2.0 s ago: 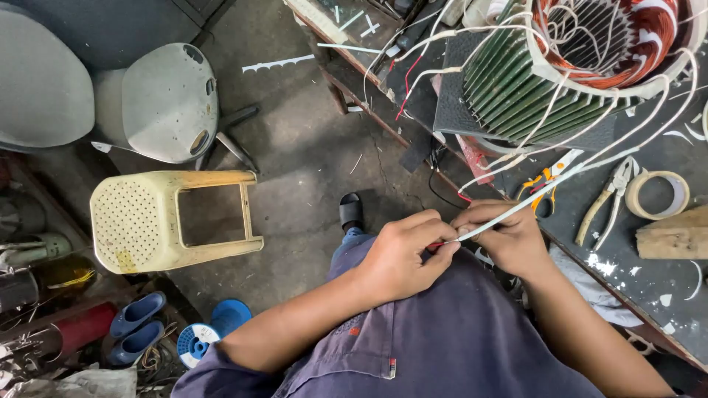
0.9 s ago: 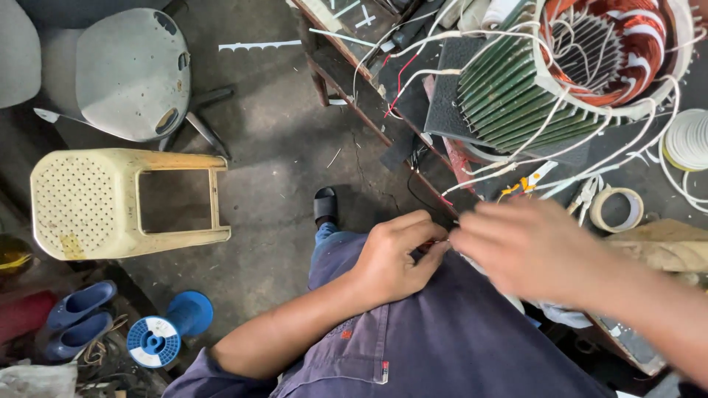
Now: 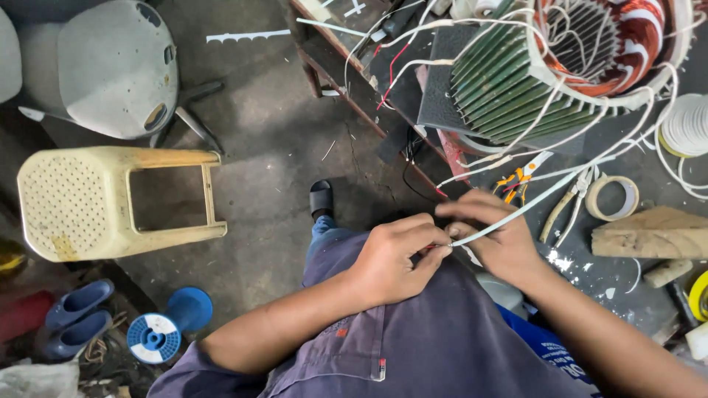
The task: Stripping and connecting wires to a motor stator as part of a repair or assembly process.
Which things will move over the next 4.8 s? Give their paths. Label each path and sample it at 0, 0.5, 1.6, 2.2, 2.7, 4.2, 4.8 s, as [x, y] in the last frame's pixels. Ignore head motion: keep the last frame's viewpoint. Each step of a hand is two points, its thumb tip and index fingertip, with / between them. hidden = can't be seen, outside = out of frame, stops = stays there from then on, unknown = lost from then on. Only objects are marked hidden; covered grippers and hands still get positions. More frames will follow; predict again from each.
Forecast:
white-sleeved stator lead wire with red tip: [527, 207] [565, 174] [522, 206] [530, 204] [530, 206] [547, 205] [589, 162]
left hand: [443, 245]/[450, 247] [442, 239]/[444, 242] [442, 239]/[444, 242] [447, 239]/[450, 240] [448, 239]/[458, 243] [456, 236]/[463, 240] [449, 225]/[450, 230]
right hand: [446, 226]/[437, 207] [452, 218]/[466, 231] [500, 248]/[501, 241] [471, 257]/[467, 255] [448, 227]/[450, 230] [459, 217]/[452, 213] [465, 206]/[478, 211]

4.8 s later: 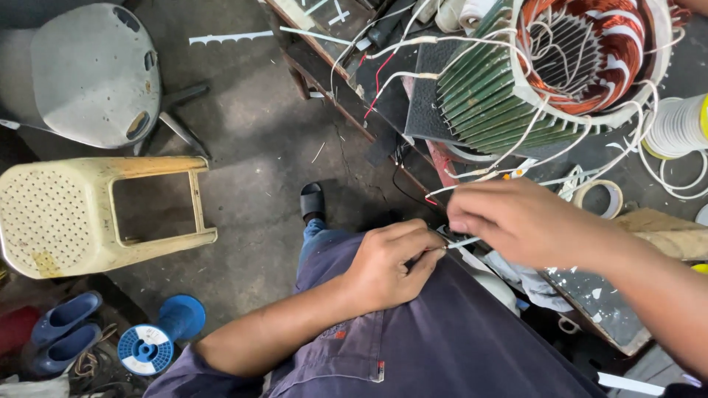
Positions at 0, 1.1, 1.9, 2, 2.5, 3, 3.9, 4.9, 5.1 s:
white-sleeved stator lead wire with red tip: [575, 184] [545, 209] [566, 203] [545, 220] [537, 219] [542, 219] [547, 230] [542, 223] [548, 221]
left hand: [439, 246]/[440, 251] [447, 251]/[449, 254] [445, 251]/[446, 253] [446, 251]/[448, 255] [447, 253]/[458, 263] [450, 252]/[454, 255] [460, 256]/[459, 262] [446, 243]/[448, 246] [444, 252]/[472, 225]
right hand: [455, 224]/[468, 228] [518, 249]/[518, 235] [466, 248]/[474, 252] [477, 268]/[468, 264] [457, 244]/[454, 246] [520, 251]/[518, 235] [468, 273]/[465, 275] [458, 248]/[455, 243] [461, 250]/[457, 246]

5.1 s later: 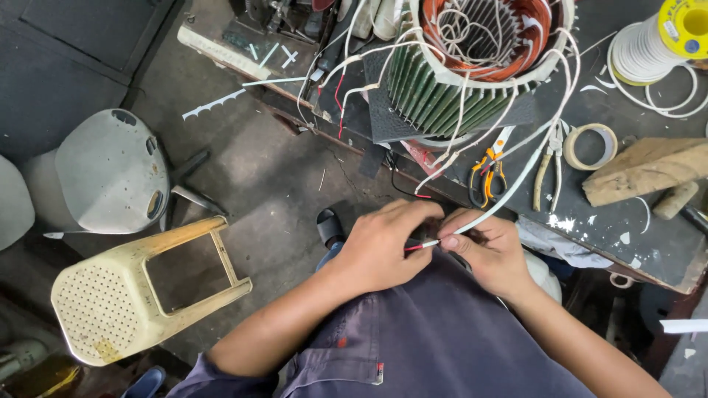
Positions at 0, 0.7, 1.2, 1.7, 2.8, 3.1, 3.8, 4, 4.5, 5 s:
white-sleeved stator lead wire with red tip: [513, 187] [516, 189] [506, 205] [510, 208] [507, 213] [509, 200] [507, 205] [508, 200] [507, 214] [508, 216]
left hand: [425, 243]/[442, 211] [445, 239]/[456, 224] [462, 250]/[473, 240] [462, 259]/[482, 244] [471, 261]/[485, 246] [467, 255]/[482, 239] [463, 260]/[478, 250] [459, 254]/[472, 249] [471, 267]/[481, 253] [476, 268]/[491, 254]
right hand: [444, 237]/[441, 234] [450, 245]/[451, 233] [463, 265]/[471, 252] [475, 263]/[469, 260] [471, 269]/[473, 260] [473, 259]/[470, 253] [463, 265]/[466, 286] [466, 316]/[485, 334] [482, 276]/[484, 271] [479, 267]/[475, 283]

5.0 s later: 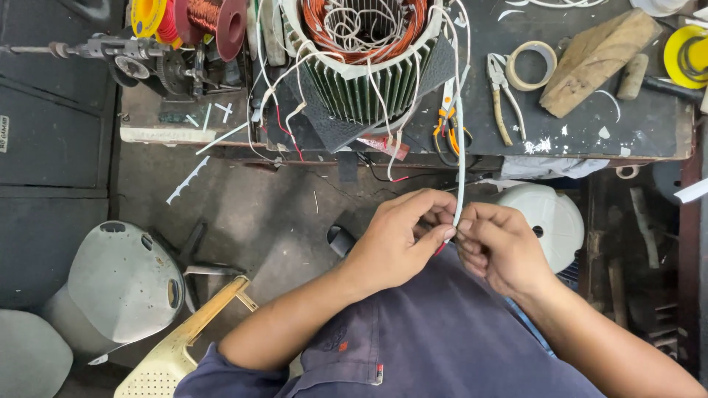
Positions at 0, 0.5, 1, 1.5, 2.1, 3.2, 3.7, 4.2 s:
right hand: [460, 224]/[462, 241] [460, 227]/[455, 224] [468, 225]/[466, 224] [465, 220]/[465, 243] [459, 220]/[455, 225] [470, 220]/[466, 219] [475, 227]/[477, 212] [479, 217]/[470, 220]

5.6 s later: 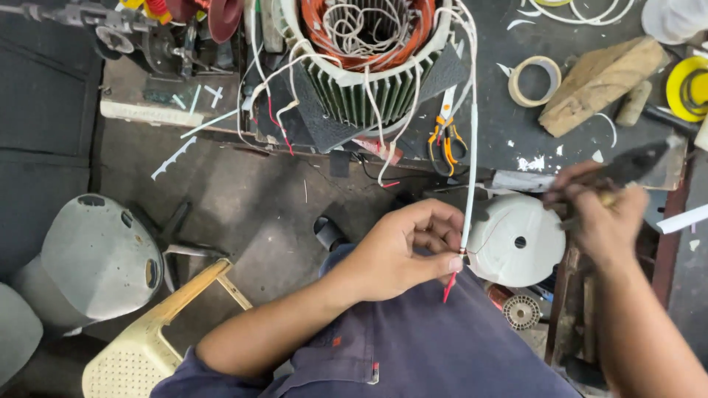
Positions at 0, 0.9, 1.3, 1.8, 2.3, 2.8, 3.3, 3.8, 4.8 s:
white-sleeved stator lead wire with red tip: [472, 177] [500, 160] [502, 159] [490, 155] [488, 161] [474, 155] [474, 155] [473, 155] [467, 156]
pliers with cream handles: [614, 179] [619, 251] [605, 251] [566, 239] [542, 239] [513, 128] stops
left hand: [460, 263]/[462, 230] [487, 241]/[491, 217] [492, 242]/[496, 220] [474, 236]/[473, 217] [459, 233]/[468, 219] [451, 234]/[456, 213] [455, 232]/[460, 215] [448, 225]/[459, 212] [441, 236]/[450, 225]
right hand: [572, 188]/[559, 184] [634, 255]/[662, 257] [629, 242]/[669, 261] [618, 261]/[625, 253] [587, 267]/[571, 275] [520, 150]/[525, 129] [471, 231]/[467, 225] [484, 223]/[483, 204] [516, 227]/[510, 229]

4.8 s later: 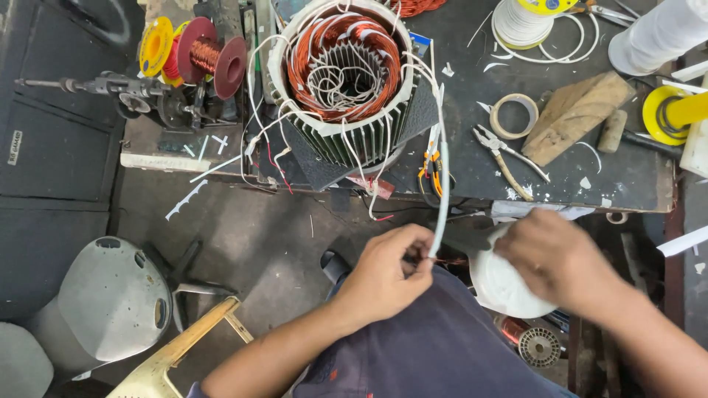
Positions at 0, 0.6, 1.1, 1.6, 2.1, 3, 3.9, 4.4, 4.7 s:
white-sleeved stator lead wire with red tip: [446, 188] [453, 183] [474, 144] [489, 137] [490, 152] [486, 151] [424, 193] [406, 204] [407, 200]
orange-handled scissors: [431, 161] [466, 179] [515, 285] [506, 286] [510, 263] [505, 243] [456, 168] stops
left hand: [427, 264]/[434, 254] [453, 256]/[456, 239] [491, 200]/[489, 196] [489, 206]/[487, 192] [504, 227]/[503, 216] [493, 219]/[491, 213] [404, 289]/[400, 268] [388, 294]/[387, 286] [384, 290]/[388, 282]
right hand: [502, 253]/[496, 255] [478, 218]/[484, 184] [517, 319]/[492, 298] [520, 337]/[489, 291] [508, 312]/[487, 257] [498, 285]/[489, 261] [450, 218]/[450, 195] [397, 291]/[391, 274] [397, 284]/[396, 272]

